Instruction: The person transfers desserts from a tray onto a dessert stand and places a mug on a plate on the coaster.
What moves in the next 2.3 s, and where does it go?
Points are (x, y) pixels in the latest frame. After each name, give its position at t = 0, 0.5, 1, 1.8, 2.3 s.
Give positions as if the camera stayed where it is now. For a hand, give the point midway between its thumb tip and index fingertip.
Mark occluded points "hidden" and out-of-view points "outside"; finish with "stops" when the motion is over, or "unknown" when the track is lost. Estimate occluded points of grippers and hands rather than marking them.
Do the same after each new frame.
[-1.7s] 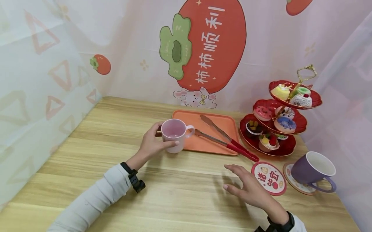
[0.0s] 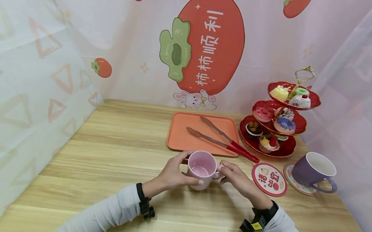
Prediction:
pink mug: (202, 169) (202, 168) (206, 169) (236, 167) (253, 169)
left hand: (198, 169) (197, 167) (198, 168) (196, 185) (191, 189)
right hand: (215, 171) (215, 171) (220, 172) (247, 173) (264, 176)

